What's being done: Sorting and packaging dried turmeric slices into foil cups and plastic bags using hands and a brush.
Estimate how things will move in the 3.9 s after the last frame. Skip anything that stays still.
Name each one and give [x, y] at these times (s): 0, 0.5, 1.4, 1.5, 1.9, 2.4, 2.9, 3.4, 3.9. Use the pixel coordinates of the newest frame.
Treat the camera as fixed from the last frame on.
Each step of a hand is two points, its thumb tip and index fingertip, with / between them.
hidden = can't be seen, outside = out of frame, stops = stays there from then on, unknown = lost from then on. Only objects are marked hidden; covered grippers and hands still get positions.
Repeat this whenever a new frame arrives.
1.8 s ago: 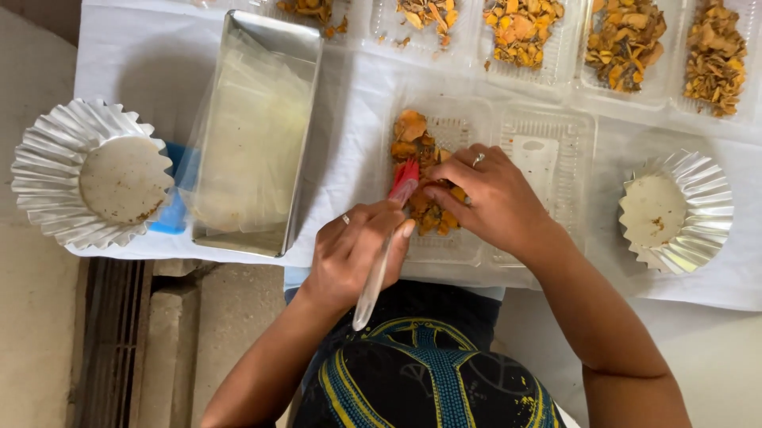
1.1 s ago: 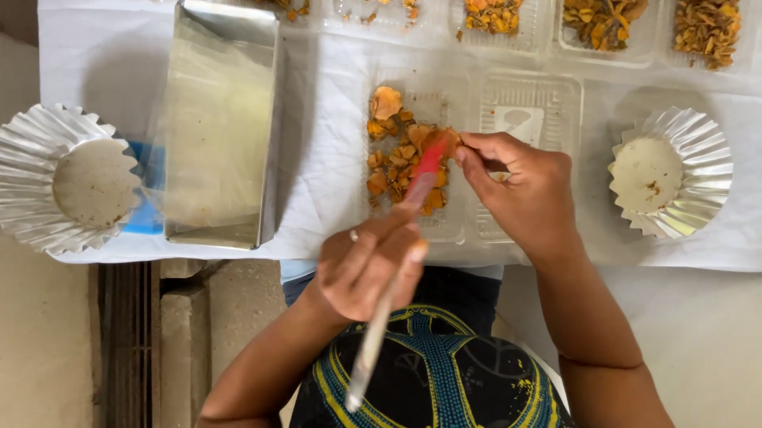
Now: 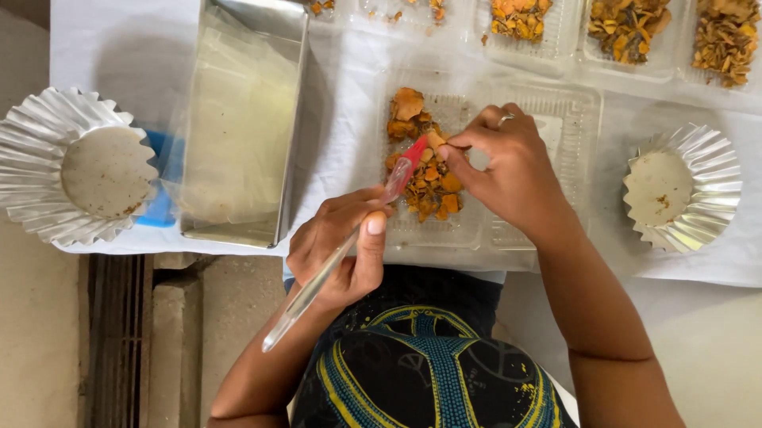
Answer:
red silicone brush with clear handle: [351, 238] [397, 253] [322, 252] [329, 247] [394, 227] [357, 229] [350, 237] [388, 253] [356, 227]
dried turmeric slice: [436, 140] [487, 145] [518, 207] stops
large round turmeric slice: [406, 103] [406, 103] [412, 111] [414, 106] [470, 135] [564, 161] hidden hidden hidden
broad dried turmeric slice: hidden hidden hidden hidden hidden [471, 154] [455, 150] [478, 146] [544, 184]
left hand: [377, 213]/[383, 209] [415, 234]/[417, 232] [340, 238]/[342, 223] [346, 234]/[347, 223] [417, 210]/[420, 211] [386, 207]/[395, 205] [374, 213]/[379, 208] [416, 233]/[422, 230] [379, 210]/[381, 204]
right hand: [447, 147]/[448, 153] [501, 161]/[499, 155] [419, 126]/[418, 117] [421, 119]/[423, 116] [488, 140]/[479, 141] [562, 173]/[567, 169] [461, 156]/[467, 161] [479, 156]/[475, 162] [531, 187]/[542, 187]

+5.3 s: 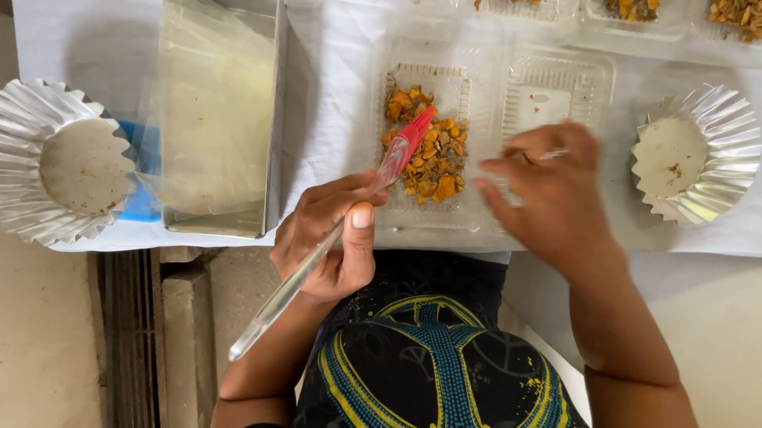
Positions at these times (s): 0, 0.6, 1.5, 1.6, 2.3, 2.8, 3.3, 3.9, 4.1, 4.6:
red silicone brush with clear handle: [342, 226] [398, 243] [316, 238] [313, 238] [387, 217] [325, 209] [335, 207] [321, 215] [316, 217] [368, 232]
pinch of dried turmeric pieces: hidden hidden hidden hidden [459, 131] [491, 160] hidden hidden hidden hidden
left hand: [364, 207]/[367, 197] [421, 232]/[419, 224] [334, 226]/[333, 213] [330, 227]/[329, 214] [401, 203]/[407, 204] [355, 198]/[376, 196] [354, 193]/[359, 179] [342, 199]/[342, 191] [340, 198]/[347, 193] [394, 221]/[410, 220]
right hand: [481, 183]/[486, 162] [474, 162]/[472, 155] [452, 135]/[443, 110] [433, 133]/[423, 97] [459, 136]/[464, 116] [494, 170]/[501, 144] [544, 154]/[560, 111] [426, 159]/[427, 156] [428, 162]/[426, 155] [499, 145]/[505, 129]

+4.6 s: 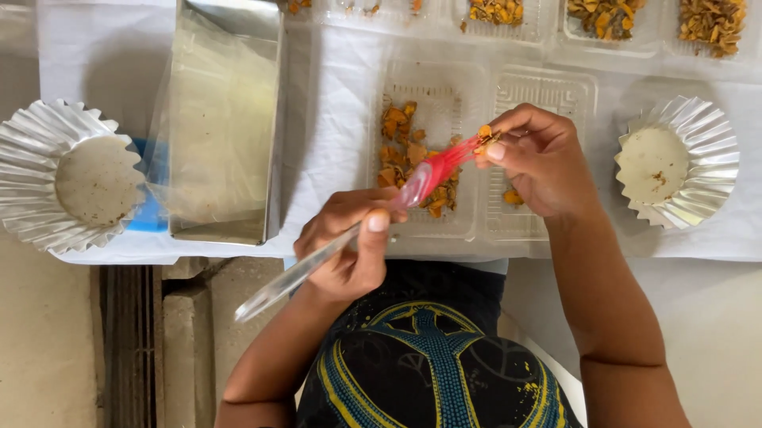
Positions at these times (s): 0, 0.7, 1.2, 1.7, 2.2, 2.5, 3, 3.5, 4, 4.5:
red silicone brush with clear handle: [362, 228] [327, 225] [318, 220] [317, 227] [362, 239] [340, 228] [312, 235] [319, 228] [368, 241] [322, 224]
pinch of dried turmeric pieces: [485, 141] [526, 155] hidden hidden hidden hidden hidden hidden hidden hidden
pinch of dried turmeric pieces: hidden hidden hidden [430, 155] [473, 142] [555, 138] hidden hidden hidden hidden
pinch of dried turmeric pieces: hidden hidden hidden hidden hidden hidden hidden [421, 160] [479, 144] [530, 150]
left hand: [386, 217]/[401, 217] [348, 209]/[350, 200] [339, 206]/[339, 197] [335, 210]/[343, 201] [390, 218]/[398, 215] [365, 213]/[371, 204] [330, 220]/[336, 207] [341, 209]/[348, 204] [396, 224]/[413, 234] [338, 214]/[339, 204]
right hand: [488, 152]/[493, 137] [543, 169]/[529, 146] [441, 186]/[434, 153] [438, 165]/[436, 158] [484, 149]/[481, 135] [547, 149]/[557, 140] [407, 195]/[426, 138] [427, 172]/[422, 161] [489, 146]/[490, 126] [532, 155]/[539, 131]

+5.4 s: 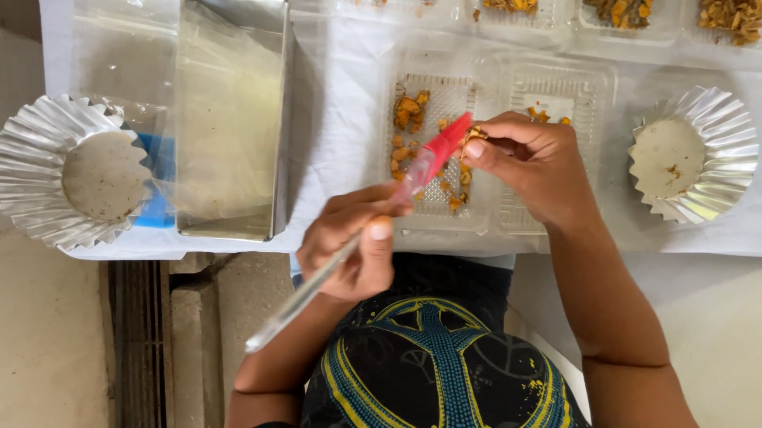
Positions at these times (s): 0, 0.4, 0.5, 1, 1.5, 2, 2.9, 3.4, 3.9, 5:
red silicone brush with clear handle: [363, 233] [398, 226] [375, 240] [403, 265] [326, 225] [319, 219] [370, 231] [350, 226] [333, 226] [331, 222]
pinch of dried turmeric pieces: [472, 137] [491, 135] [498, 134] [513, 139] hidden hidden hidden hidden hidden hidden
pinch of dried turmeric pieces: hidden hidden hidden hidden hidden [421, 149] [507, 130] [568, 149] hidden hidden
left hand: [392, 213]/[401, 213] [414, 214]/[421, 218] [405, 219]/[416, 218] [426, 239]/[414, 240] [321, 240]/[319, 215] [324, 219]/[329, 201] [396, 221]/[410, 214] [374, 217]/[378, 208] [352, 212]/[352, 203] [350, 204]/[356, 198]
right hand: [470, 149]/[466, 134] [488, 146]/[483, 131] [500, 141]/[495, 128] [525, 143]/[518, 129] [418, 192]/[419, 97] [426, 157]/[428, 147] [513, 138]/[508, 129] [564, 163]/[566, 147] [456, 212]/[460, 122] [454, 173]/[441, 168]

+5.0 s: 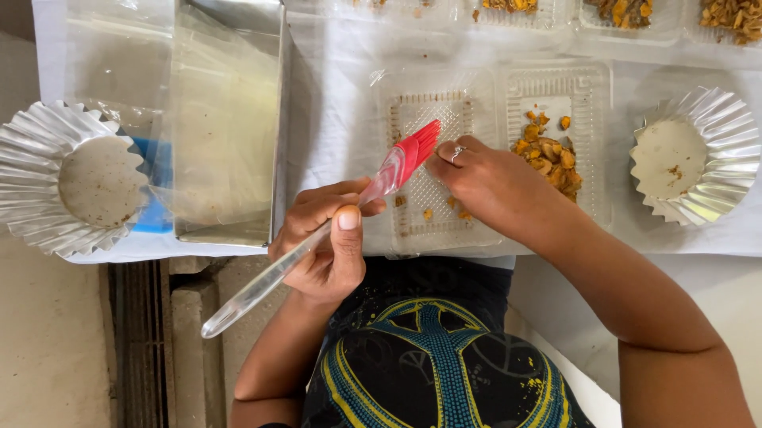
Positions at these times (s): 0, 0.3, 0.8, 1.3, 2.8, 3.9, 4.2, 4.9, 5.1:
red silicone brush with clear handle: [330, 226] [326, 228] [376, 233] [390, 222] [363, 218] [336, 180] [342, 176] stops
pinch of dried turmeric pieces: hidden hidden [487, 131] [553, 150] hidden hidden hidden hidden hidden
left hand: [349, 208]/[355, 201] [344, 209]/[350, 203] [382, 228]/[399, 227] [411, 213]/[411, 194] [370, 219]/[381, 205] [338, 207]/[329, 167] [344, 189]/[338, 145] [345, 190]/[335, 145] [352, 184]/[339, 141]
right hand: [454, 173]/[441, 168] [447, 165]/[440, 164] [495, 133]/[492, 116] [561, 147]/[566, 134] [470, 144]/[465, 107] [419, 140]/[405, 106] [394, 156]/[397, 143] [376, 188]/[390, 179] [395, 183]/[394, 177]

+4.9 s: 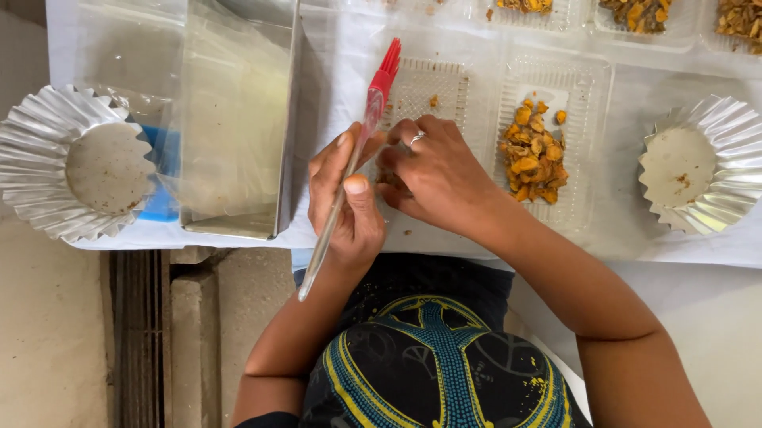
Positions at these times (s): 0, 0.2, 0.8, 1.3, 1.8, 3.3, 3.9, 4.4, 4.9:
red silicone brush with clear handle: [351, 166] [355, 169] [361, 170] [355, 177] [342, 196] [398, 182] [400, 192] [385, 195] [386, 196]
left hand: [353, 183]/[345, 138] [361, 177]/[349, 134] [373, 179]/[361, 136] [363, 184]/[355, 143] [346, 204]/[341, 161] [410, 179]/[421, 150] [420, 188]/[427, 158] [404, 187]/[413, 157] [403, 187]/[411, 157]
right hand: [382, 183]/[397, 176] [402, 179]/[401, 173] [456, 161]/[435, 129] [444, 191]/[427, 148] [446, 176]/[433, 166] [499, 158]/[497, 123] [465, 166]/[455, 138] [468, 161]/[452, 129] [460, 155]/[443, 134]

